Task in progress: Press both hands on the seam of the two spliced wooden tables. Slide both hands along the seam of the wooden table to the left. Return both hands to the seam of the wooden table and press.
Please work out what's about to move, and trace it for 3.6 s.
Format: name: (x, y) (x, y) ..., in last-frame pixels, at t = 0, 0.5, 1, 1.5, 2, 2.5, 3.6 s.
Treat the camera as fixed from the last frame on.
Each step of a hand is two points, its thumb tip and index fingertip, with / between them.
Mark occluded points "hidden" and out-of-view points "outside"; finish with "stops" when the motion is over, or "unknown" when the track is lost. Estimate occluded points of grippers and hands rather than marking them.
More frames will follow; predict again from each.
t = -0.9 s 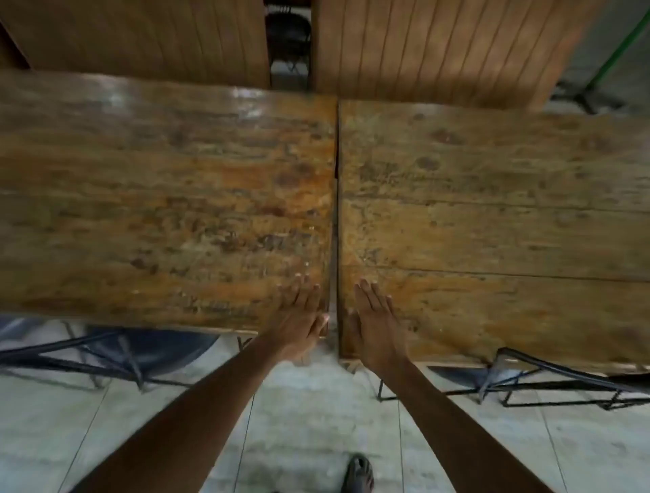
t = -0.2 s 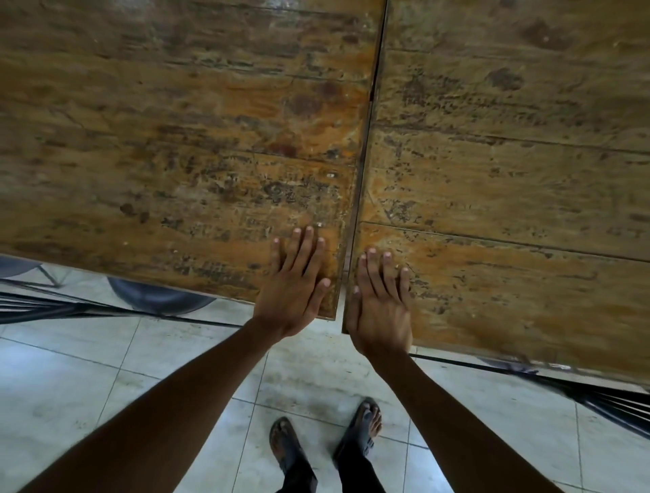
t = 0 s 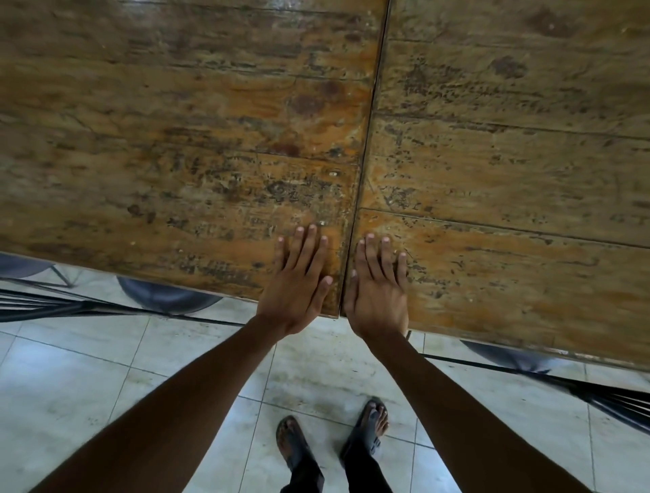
worn wooden table: (520, 163) (556, 169) (556, 169) hidden hidden hidden hidden
left hand: (330, 276)/(322, 239) (328, 274)/(322, 235) (8, 244)/outside outside outside outside outside
right hand: (356, 273)/(367, 243) (350, 267)/(359, 233) (79, 227)/(87, 176) outside outside outside outside

